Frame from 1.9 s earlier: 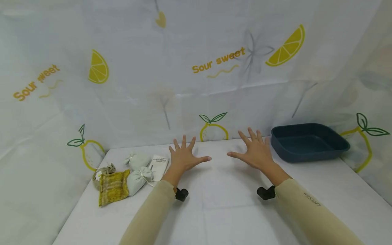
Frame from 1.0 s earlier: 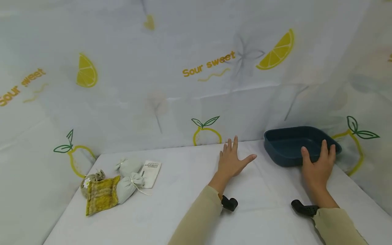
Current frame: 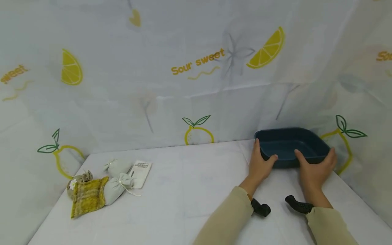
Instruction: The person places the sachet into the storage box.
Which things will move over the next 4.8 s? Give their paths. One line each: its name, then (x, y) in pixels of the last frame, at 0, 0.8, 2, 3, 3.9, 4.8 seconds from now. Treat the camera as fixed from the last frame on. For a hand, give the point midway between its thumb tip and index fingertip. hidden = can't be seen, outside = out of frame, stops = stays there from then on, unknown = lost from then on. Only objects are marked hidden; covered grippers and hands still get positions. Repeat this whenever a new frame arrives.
dark blue storage box: (292, 147) (273, 149) (227, 152) (195, 155) stops
flat white paper sachet: (140, 174) (140, 174) (140, 174) (140, 174) hidden (145, 168)
left hand: (272, 147) (251, 148) (207, 151) (173, 156) (161, 160) (153, 162)
right hand: (322, 150) (307, 148) (254, 151) (221, 154) unknown

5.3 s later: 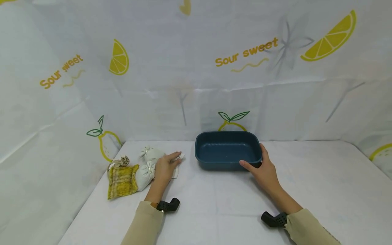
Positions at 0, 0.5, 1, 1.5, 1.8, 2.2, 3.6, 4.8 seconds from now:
flat white paper sachet: (177, 163) (178, 158) (190, 144) (206, 142) (211, 144) (214, 145) (219, 155) (215, 153)
left hand: (185, 157) (185, 147) (197, 134) (215, 131) (220, 134) (223, 135) (230, 147) (194, 149)

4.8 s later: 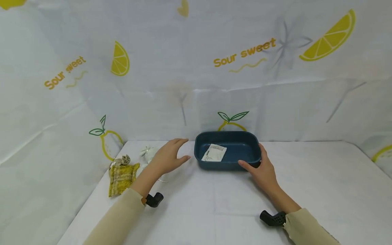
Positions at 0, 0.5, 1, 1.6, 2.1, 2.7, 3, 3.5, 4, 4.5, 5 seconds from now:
pale green drawstring sachet: (148, 175) (148, 175) (148, 175) (148, 176) (149, 176) (154, 168) (159, 164) (175, 153) (195, 143) (209, 140) (215, 143)
left hand: (194, 148) (169, 156) (162, 171) (164, 175) (164, 173) (169, 161) (176, 158) (190, 147) (208, 139) (222, 136) (228, 140)

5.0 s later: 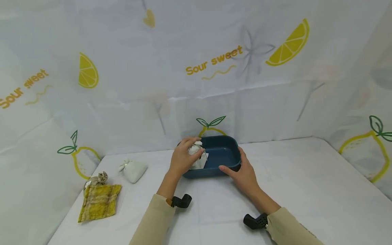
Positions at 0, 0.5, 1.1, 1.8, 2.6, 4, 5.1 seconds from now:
pale green drawstring sachet: (194, 150) (196, 153) (198, 158) (199, 157) (195, 160) stops
left hand: (207, 145) (209, 149) (211, 157) (210, 156) (182, 149) (147, 154) (149, 164)

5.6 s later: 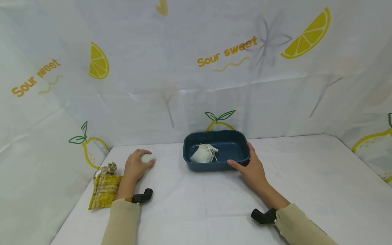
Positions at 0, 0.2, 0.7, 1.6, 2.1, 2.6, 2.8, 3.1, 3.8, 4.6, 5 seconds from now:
pale green drawstring sachet: (146, 159) (146, 158) (146, 155) (162, 145) (180, 142) (205, 140) (214, 140) (226, 142) (222, 150) stops
left hand: (156, 157) (156, 157) (157, 154) (173, 144) (191, 141) (215, 140) (224, 141) (237, 143) (233, 153) stops

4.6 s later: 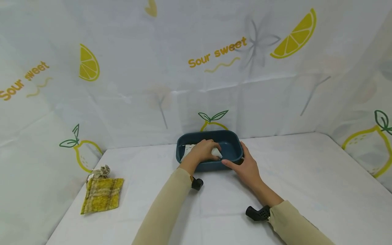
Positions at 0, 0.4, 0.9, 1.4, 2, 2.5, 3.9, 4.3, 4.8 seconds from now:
yellow plaid fabric sachet: (102, 195) (102, 195) (102, 195) (102, 195) (102, 195) (102, 195) (107, 191) (109, 187) (124, 172)
left hand: (225, 157) (226, 155) (222, 148) (199, 148) (150, 166) (121, 183) (120, 188) (120, 183) (135, 167)

